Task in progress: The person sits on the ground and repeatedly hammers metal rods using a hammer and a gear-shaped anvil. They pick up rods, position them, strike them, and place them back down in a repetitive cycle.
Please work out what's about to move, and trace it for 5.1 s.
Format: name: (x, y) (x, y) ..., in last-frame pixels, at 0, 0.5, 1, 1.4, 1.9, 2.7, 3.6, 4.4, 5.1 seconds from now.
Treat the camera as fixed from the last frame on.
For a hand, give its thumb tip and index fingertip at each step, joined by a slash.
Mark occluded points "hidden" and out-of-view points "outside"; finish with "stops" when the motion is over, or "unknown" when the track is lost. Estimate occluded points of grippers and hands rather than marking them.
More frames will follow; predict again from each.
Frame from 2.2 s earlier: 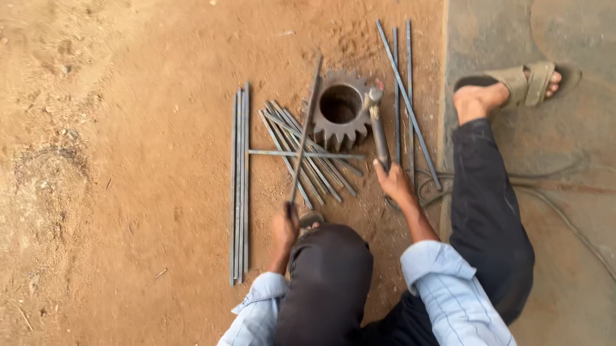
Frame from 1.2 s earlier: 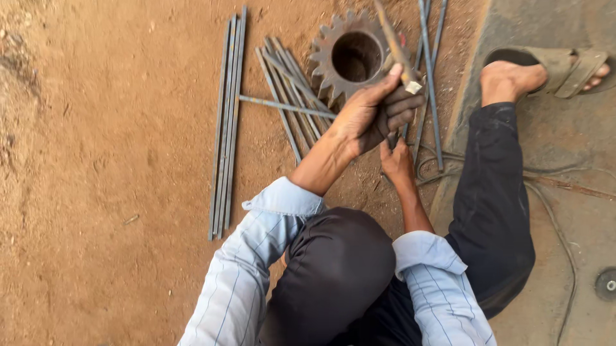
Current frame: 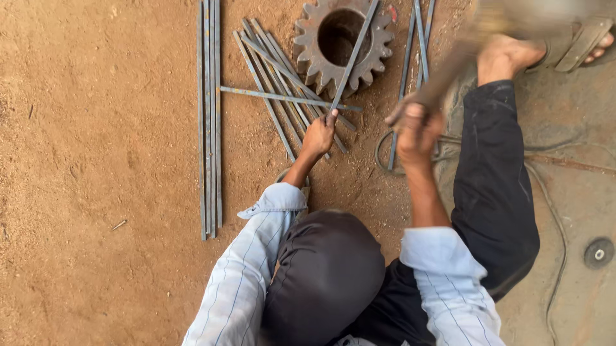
hammer with wooden handle: (460, 56) (445, 52) (444, 54) (462, 50) (445, 40) (377, 92) (392, 89) (480, 51) (378, 80)
long square metal rod: (354, 53) (344, 75) (337, 92) (322, 106) (320, 112) (366, 25) (355, 39) (355, 50) (339, 73)
left hand: (338, 104)/(333, 124) (315, 142)/(311, 161) (291, 184)/(290, 191) (271, 209)/(273, 212) (258, 228)/(262, 228) (356, 86)/(377, 81) (349, 104)/(351, 120) (330, 112)/(324, 143) (299, 163)/(297, 182)
right hand: (410, 111)/(400, 114) (404, 110)/(395, 115) (400, 111)/(396, 113) (416, 111)/(411, 108) (407, 105)/(403, 104) (366, 132)/(378, 137) (385, 131)/(380, 142) (420, 117)/(407, 116) (375, 110)/(375, 123)

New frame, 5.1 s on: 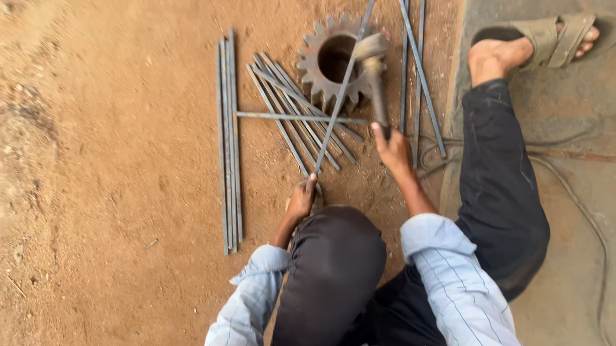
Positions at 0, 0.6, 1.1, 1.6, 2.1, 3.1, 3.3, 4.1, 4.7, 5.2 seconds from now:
hammer with wooden handle: (377, 91) (388, 75) (382, 93) (385, 113) (384, 129) (409, 77) (381, 80) (380, 111) (385, 104) (409, 78)
long square metal rod: (343, 91) (333, 118) (325, 129) (364, 35) (381, 29) (346, 104) (341, 118) (383, 36) (337, 95) (333, 128)
left hand: (312, 176)/(312, 196) (292, 218)/(296, 230) (291, 224)/(294, 237) (361, 71)/(387, 71) (379, 42)/(412, 44) (321, 182)/(323, 201) (317, 192)/(319, 205) (384, 51)/(416, 51) (318, 168)/(320, 184) (290, 227)/(291, 230)
right hand: (378, 119)/(379, 131) (380, 122)/(379, 133) (375, 131)/(381, 142) (378, 140)/(385, 154) (376, 145)/(381, 154) (400, 124)/(394, 125) (379, 123)/(380, 130) (377, 142)/(383, 149) (384, 131)/(385, 155) (396, 119)/(390, 122)

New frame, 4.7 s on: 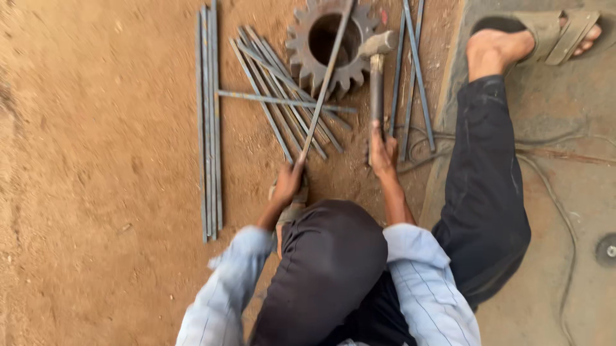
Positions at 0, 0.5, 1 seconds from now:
hammer with wooden handle: (376, 91) (404, 66) (376, 89)
long square metal rod: (327, 79) (321, 113) (326, 88)
left hand: (304, 155)/(305, 172) (273, 215)/(274, 217) (293, 173)/(298, 177)
right hand: (374, 120)/(373, 146) (388, 110)/(381, 113) (369, 127)/(374, 146)

